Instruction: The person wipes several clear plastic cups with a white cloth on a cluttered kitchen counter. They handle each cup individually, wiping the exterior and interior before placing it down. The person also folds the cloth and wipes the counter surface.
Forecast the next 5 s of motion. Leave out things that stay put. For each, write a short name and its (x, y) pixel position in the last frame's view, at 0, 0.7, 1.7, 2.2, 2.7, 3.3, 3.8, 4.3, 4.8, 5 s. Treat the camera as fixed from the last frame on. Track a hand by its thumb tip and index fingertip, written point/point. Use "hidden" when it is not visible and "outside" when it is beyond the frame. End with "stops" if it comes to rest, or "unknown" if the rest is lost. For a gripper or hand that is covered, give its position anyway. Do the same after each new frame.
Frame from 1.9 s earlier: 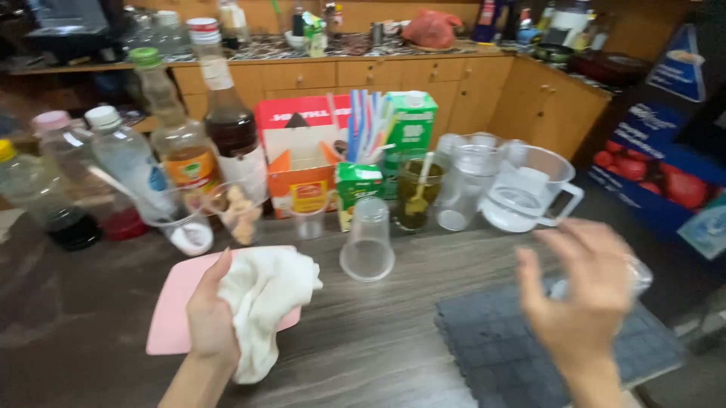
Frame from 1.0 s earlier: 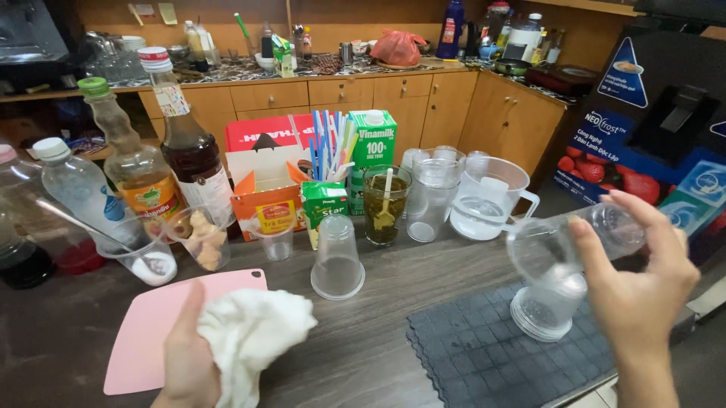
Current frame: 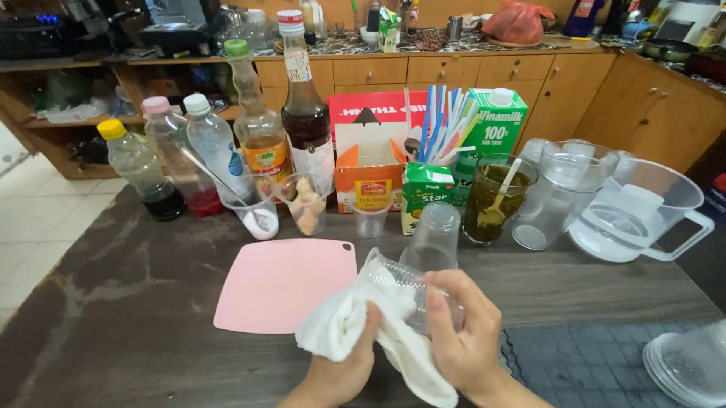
white cloth: (363, 323) (346, 316) (353, 318) (352, 313) (358, 316) (373, 334) (406, 356) (398, 355) (371, 331) (358, 319)
clear plastic cup: (411, 295) (422, 301) (408, 294) (409, 293) (413, 291) (405, 317) (420, 332) (404, 343) (426, 313) (428, 306)
left hand: (373, 305)/(380, 305) (359, 276)/(375, 286) (371, 295)/(382, 291) (374, 296)/(386, 283) (371, 302)/(381, 310) (382, 381)/(399, 359) (409, 381)/(422, 342) (407, 375)/(418, 338) (389, 349)/(369, 285) (392, 334)/(323, 269)
right hand: (437, 292)/(427, 284) (452, 260)/(404, 284) (418, 310)/(429, 275) (441, 267)/(411, 279) (438, 327)/(434, 272) (446, 289)/(427, 279) (473, 273)/(408, 283) (440, 260)/(408, 303) (450, 264)/(429, 285) (450, 262)/(431, 277)

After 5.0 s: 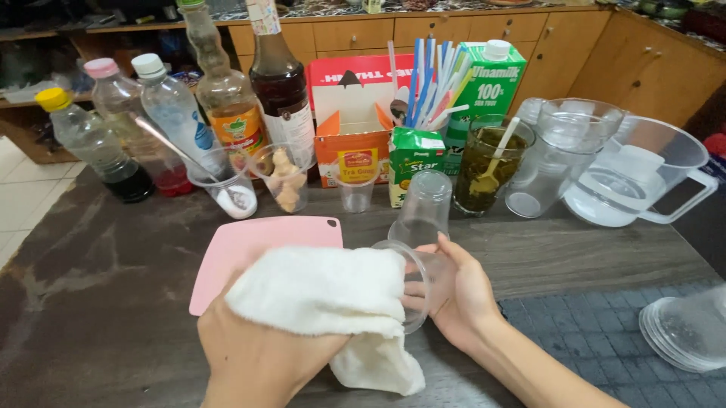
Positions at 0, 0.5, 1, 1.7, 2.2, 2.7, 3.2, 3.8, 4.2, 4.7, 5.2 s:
white cloth: (340, 300) (370, 354) (377, 336) (400, 327) (417, 308) (407, 315) (392, 313) (375, 287) (403, 326) (377, 299) (386, 353)
clear plastic cup: (414, 283) (411, 282) (417, 271) (420, 284) (410, 307) (398, 304) (407, 317) (392, 302) (395, 309) (392, 308) (392, 322)
left hand: (376, 314)/(301, 248) (373, 326)/(381, 316) (366, 364)/(390, 288) outside/(425, 315) (444, 389)/(435, 291) (448, 394)/(435, 262) (406, 345)/(451, 294) (415, 364)/(432, 277) (412, 378)/(431, 280) (388, 370)/(434, 284) (375, 387)/(430, 290)
right hand: (438, 235)/(417, 252) (441, 235)/(424, 256) (453, 236)/(430, 248) (451, 226)/(427, 253) (437, 234)/(409, 260) (433, 233)/(408, 258) (437, 241)/(431, 275) (473, 215)/(409, 248) (424, 250)/(425, 270) (430, 232)/(394, 260) (422, 298)/(396, 271)

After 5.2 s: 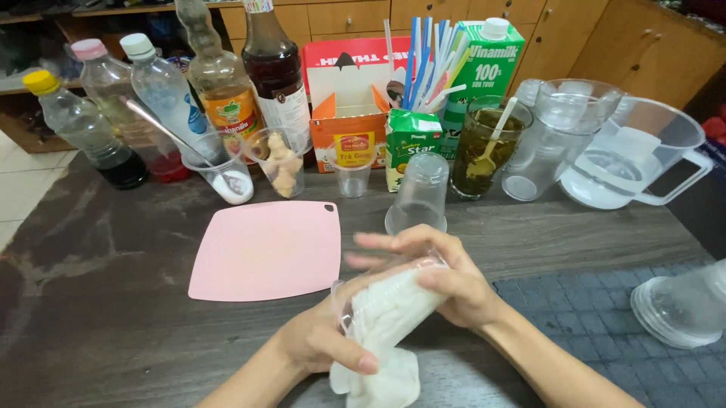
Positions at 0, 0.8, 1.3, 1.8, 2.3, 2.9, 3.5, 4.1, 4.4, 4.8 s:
white cloth: (383, 331) (313, 261) (380, 264) (370, 300) (357, 303) (356, 294) (362, 313) (357, 302) (364, 306) (365, 296)
clear plastic cup: (389, 300) (412, 261) (400, 251) (404, 245) (361, 317) (510, 214) (499, 210) stops
clear plastic cup: (684, 304) (684, 304) (684, 304) (684, 304) (684, 304) (684, 304) (684, 304) outside outside (435, 251)
left hand: (372, 363)/(427, 270) (303, 212)/(315, 215) (407, 297)/(378, 244) (347, 242)/(388, 226) (328, 239)/(358, 268) (360, 254)/(370, 250) (372, 272)/(386, 264) (367, 263)/(382, 258) (365, 250)/(384, 252) (299, 226)/(386, 231)
right hand: (419, 276)/(393, 251) (418, 220)/(392, 205) (413, 253)/(426, 233) (428, 253)/(440, 238) (352, 358)/(415, 306) (564, 239)/(500, 205) (589, 246)/(549, 208) outside outside (422, 240)/(435, 231)

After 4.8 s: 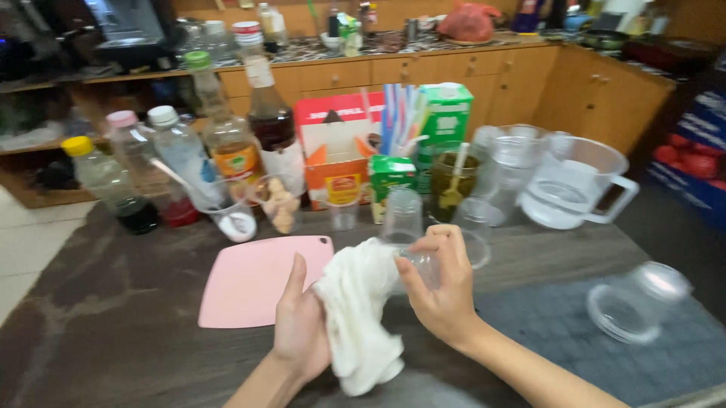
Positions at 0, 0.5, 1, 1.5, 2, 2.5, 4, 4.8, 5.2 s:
white cloth: (360, 312) (351, 285) (378, 331) (378, 304) (378, 298) (378, 293) (368, 283) (366, 277) (374, 322)
clear plastic cup: (414, 267) (380, 278) (400, 328) (390, 285) (406, 304) (406, 291) (403, 280) (389, 273) (421, 269)
left hand: (302, 254)/(374, 256) (377, 301)/(362, 271) (410, 363)/(387, 335) (395, 321)/(384, 300) (403, 334)/(391, 314) (388, 309)/(394, 308) (367, 303)/(379, 293) (365, 294)/(378, 285) (383, 317)/(375, 285)
right hand: (402, 258)/(413, 251) (411, 252)/(381, 233) (373, 273)/(338, 328) (422, 258)/(373, 272) (389, 256)/(383, 298) (427, 237)/(385, 256) (434, 236)/(393, 255) (408, 246)/(393, 241) (457, 210)/(416, 248)

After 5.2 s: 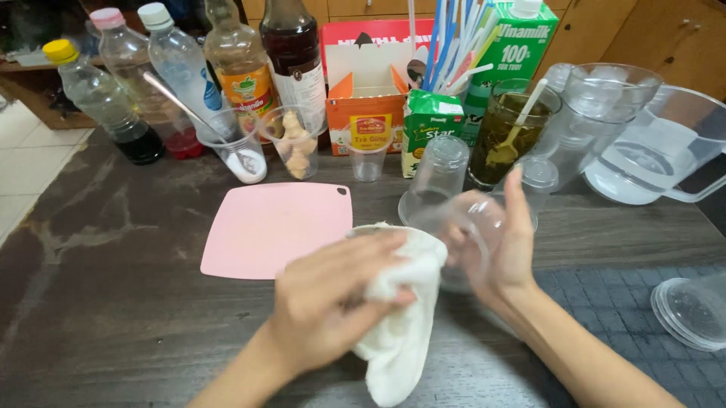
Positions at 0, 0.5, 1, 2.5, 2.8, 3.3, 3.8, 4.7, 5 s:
white cloth: (399, 306) (435, 272) (434, 284) (438, 310) (392, 241) (434, 315) (431, 322) (411, 320) (422, 312)
clear plastic cup: (459, 238) (447, 246) (449, 246) (439, 258) (421, 247) (436, 267) (431, 275) (433, 281) (446, 278)
left hand: (411, 300)/(405, 258) (464, 304)/(447, 273) (444, 350)/(458, 256) (429, 317)/(468, 245) (411, 273)/(466, 229) (424, 309)/(478, 250) (425, 321)/(462, 263) (415, 329)/(433, 288) (403, 315)/(475, 283)
right hand: (520, 168)/(456, 212) (469, 189)/(439, 207) (472, 186)/(450, 207) (472, 203)/(450, 227) (463, 184)/(409, 188) (457, 224)/(440, 232) (450, 227)/(437, 227) (450, 232)/(441, 255) (462, 222)/(453, 248)

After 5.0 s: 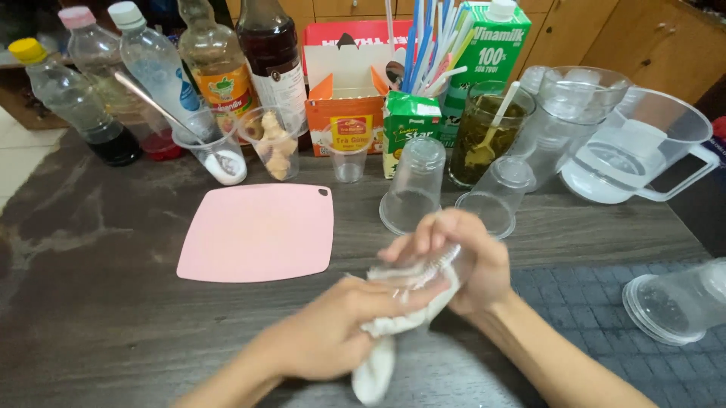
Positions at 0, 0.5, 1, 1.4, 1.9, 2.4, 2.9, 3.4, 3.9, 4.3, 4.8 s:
white cloth: (397, 317) (378, 258) (343, 286) (342, 306) (296, 275) (310, 289) (316, 296) (326, 301) (351, 281) (351, 272) (352, 285)
clear plastic cup: (420, 283) (422, 265) (386, 284) (373, 279) (494, 149) (556, 222) (549, 211) stops
clear plastic cup: (677, 300) (677, 300) (677, 300) (677, 300) (677, 300) (677, 300) (677, 300) outside (564, 240) (385, 225) (364, 253)
left hand: (379, 321)/(450, 287) (379, 263)/(408, 226) (356, 261)/(363, 227) (388, 258)/(391, 250) (327, 209)/(350, 210) (347, 230)/(367, 228) (354, 238)/(371, 235) (362, 248)/(380, 244) (339, 262)/(370, 230) (321, 211)/(362, 211) (344, 230)/(339, 266)
right hand: (437, 226)/(428, 253) (440, 195)/(425, 216) (396, 213)/(368, 273) (406, 282)/(394, 249) (498, 169)/(564, 151) (546, 215)/(575, 200) (718, 224)/(719, 228) (714, 256)/outside (593, 196)/(598, 196) (373, 223)/(389, 200) (378, 267)/(379, 234)

